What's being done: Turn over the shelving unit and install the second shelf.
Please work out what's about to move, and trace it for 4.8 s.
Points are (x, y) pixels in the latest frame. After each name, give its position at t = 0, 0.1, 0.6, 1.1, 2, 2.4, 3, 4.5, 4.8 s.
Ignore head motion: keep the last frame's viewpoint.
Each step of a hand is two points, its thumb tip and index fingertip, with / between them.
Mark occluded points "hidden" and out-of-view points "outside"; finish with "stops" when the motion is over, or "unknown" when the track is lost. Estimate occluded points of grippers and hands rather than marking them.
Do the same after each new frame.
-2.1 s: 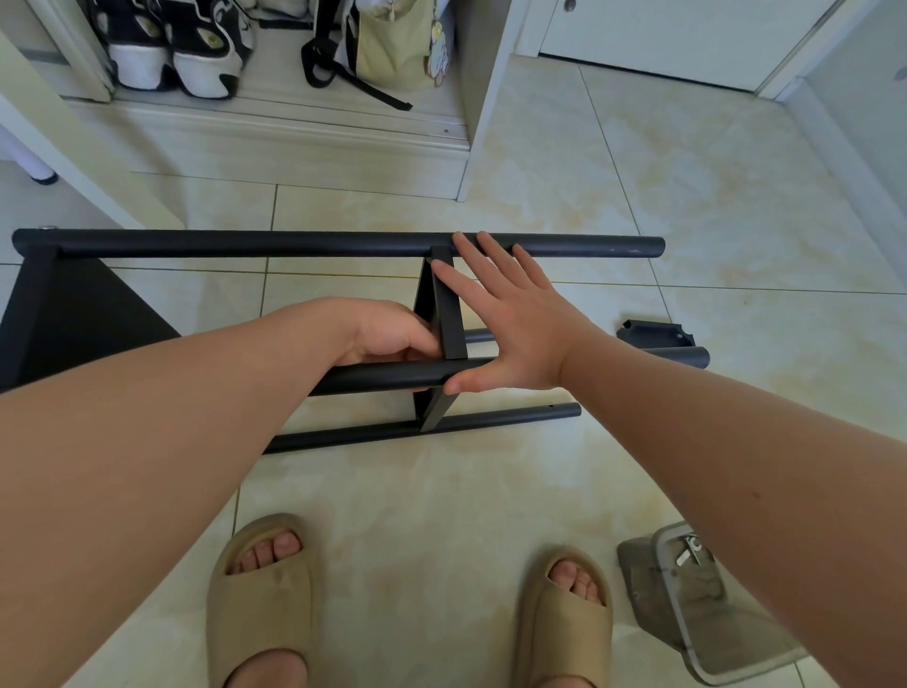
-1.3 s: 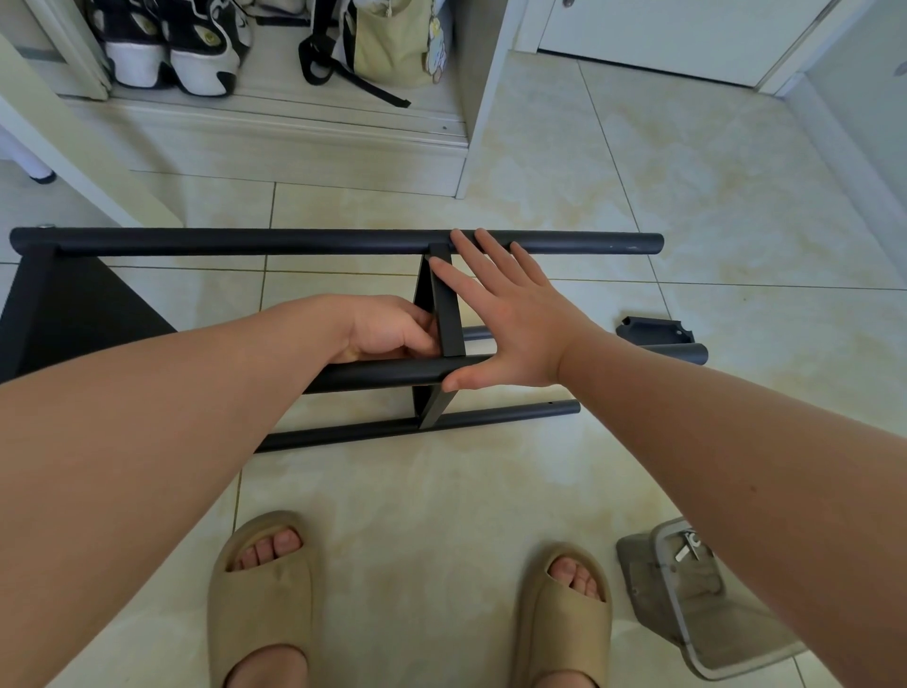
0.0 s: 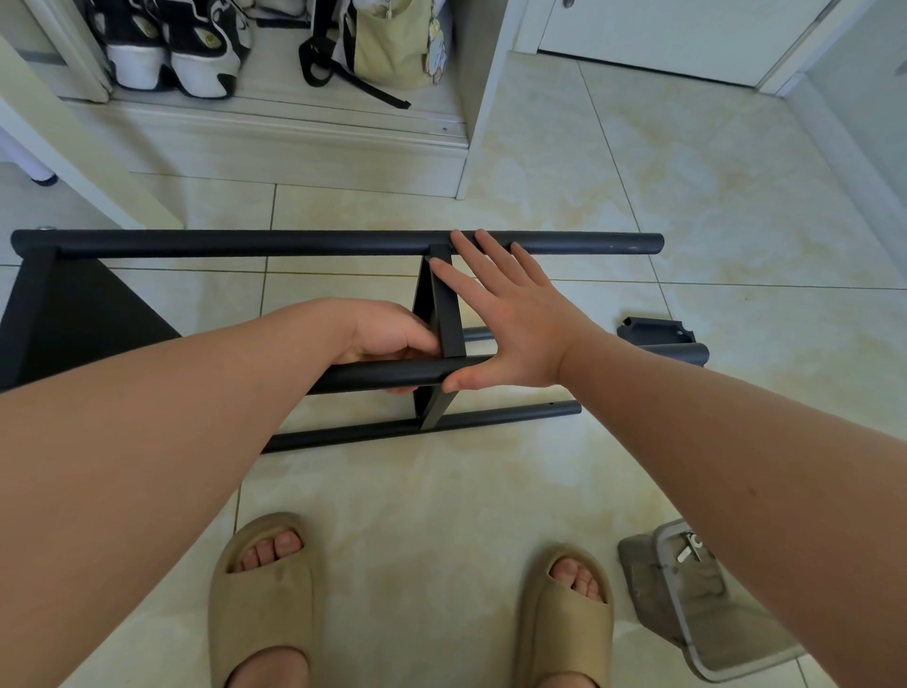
left hand: (442, 358)/(447, 369) (437, 359)/(445, 366) (438, 359)/(443, 369) (441, 357)/(447, 368) (436, 355)/(450, 362) (434, 359)/(445, 365) (436, 358)/(448, 367) (421, 334)/(405, 357) (390, 421)/(376, 384)
right hand: (441, 380)/(438, 257) (439, 379)/(439, 258) (440, 381)/(439, 257) (440, 381)/(439, 258) (439, 379)/(438, 256) (439, 380)/(438, 257) (440, 380)/(437, 257) (448, 388)/(460, 282) (502, 418)/(480, 326)

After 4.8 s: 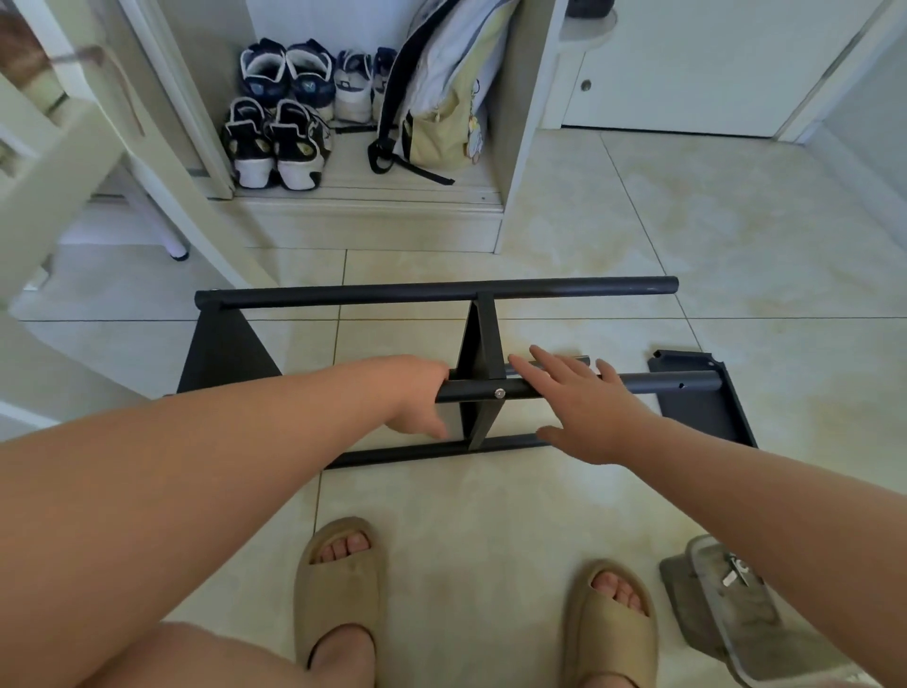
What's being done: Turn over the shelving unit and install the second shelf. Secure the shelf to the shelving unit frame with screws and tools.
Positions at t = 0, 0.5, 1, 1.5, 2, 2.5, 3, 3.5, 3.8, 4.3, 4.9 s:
black metal shelving unit: (483, 362) (492, 379) (495, 398) (482, 375) (480, 373) stops
silver screw: hidden hidden hidden hidden hidden hidden hidden hidden hidden (755, 553) (566, 426)
left hand: (447, 422)/(436, 395) (426, 388)/(436, 376) (433, 323)/(444, 305) (420, 291)/(430, 278) (453, 300)/(451, 278) (625, 400)/(625, 358) (704, 576)/(714, 551) (700, 580)/(689, 567) (700, 580)/(691, 567) (692, 550)/(703, 532) (490, 377)/(476, 374)
right hand: (536, 426)/(515, 350) (597, 399)/(550, 349) (589, 341)/(556, 299) (542, 299)/(519, 271) (536, 310)/(535, 277) (706, 423)/(712, 376) (773, 569)/(767, 540) (736, 570)/(736, 561) (744, 571)/(740, 561) (762, 556)/(759, 554) (575, 438)/(573, 429)

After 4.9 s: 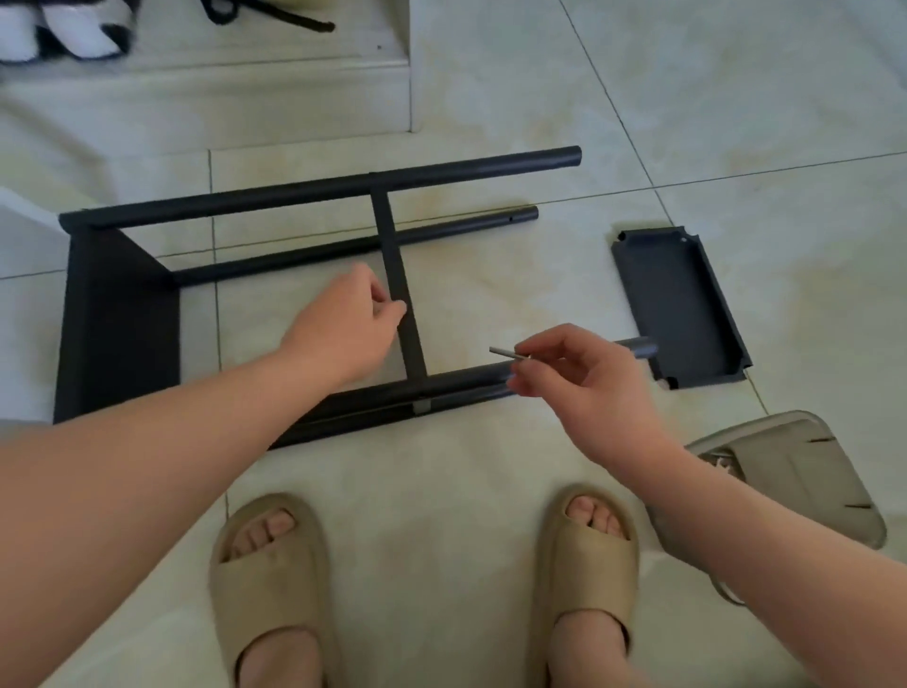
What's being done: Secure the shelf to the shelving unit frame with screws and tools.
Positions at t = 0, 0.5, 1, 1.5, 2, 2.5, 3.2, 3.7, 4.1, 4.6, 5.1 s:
silver screw: (507, 353) (431, 408) (424, 402) (421, 399) hidden hidden (422, 392) stops
left hand: (402, 299)/(384, 297) (416, 362)/(406, 390) (419, 362)/(410, 390) (420, 365)/(412, 391) (420, 362)/(413, 390) (420, 363)/(413, 387) (419, 360)/(410, 381) (476, 345)/(468, 317) (638, 435)/(652, 398) (676, 499)/(678, 481) (687, 490)/(674, 474)
right hand: (522, 367)/(517, 357) (446, 425)/(447, 422) (431, 420)/(432, 415) (428, 412)/(424, 410) (424, 405)/(425, 407) (421, 397)/(426, 402) (426, 389)/(447, 392) (542, 438)/(540, 387) (728, 501)/(731, 448) (720, 520)/(705, 508) (705, 528)/(693, 520)

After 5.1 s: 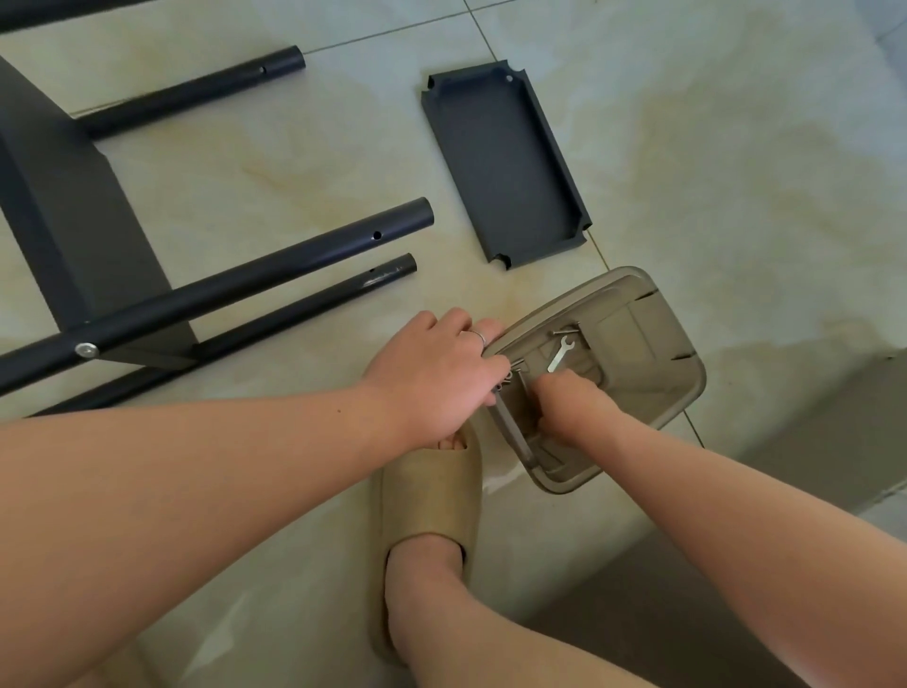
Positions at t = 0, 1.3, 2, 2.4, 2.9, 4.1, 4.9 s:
black metal shelving unit: (71, 220) (71, 220) (47, 182) stops
silver screw: (86, 349) (86, 349) (99, 347) (105, 346) (106, 341) stops
left hand: (497, 386)/(489, 370) outside/(11, 232) (93, 308)/(110, 298) (100, 328)/(121, 318) (98, 331)/(110, 321) (97, 331)/(113, 326) (109, 326)/(125, 326)
right hand: (551, 411)/(541, 406) (73, 291)/(57, 188) (52, 373)/outside (56, 367)/(1, 221) (57, 359)/(3, 219) (59, 360)/(11, 221) (59, 360)/(11, 221)

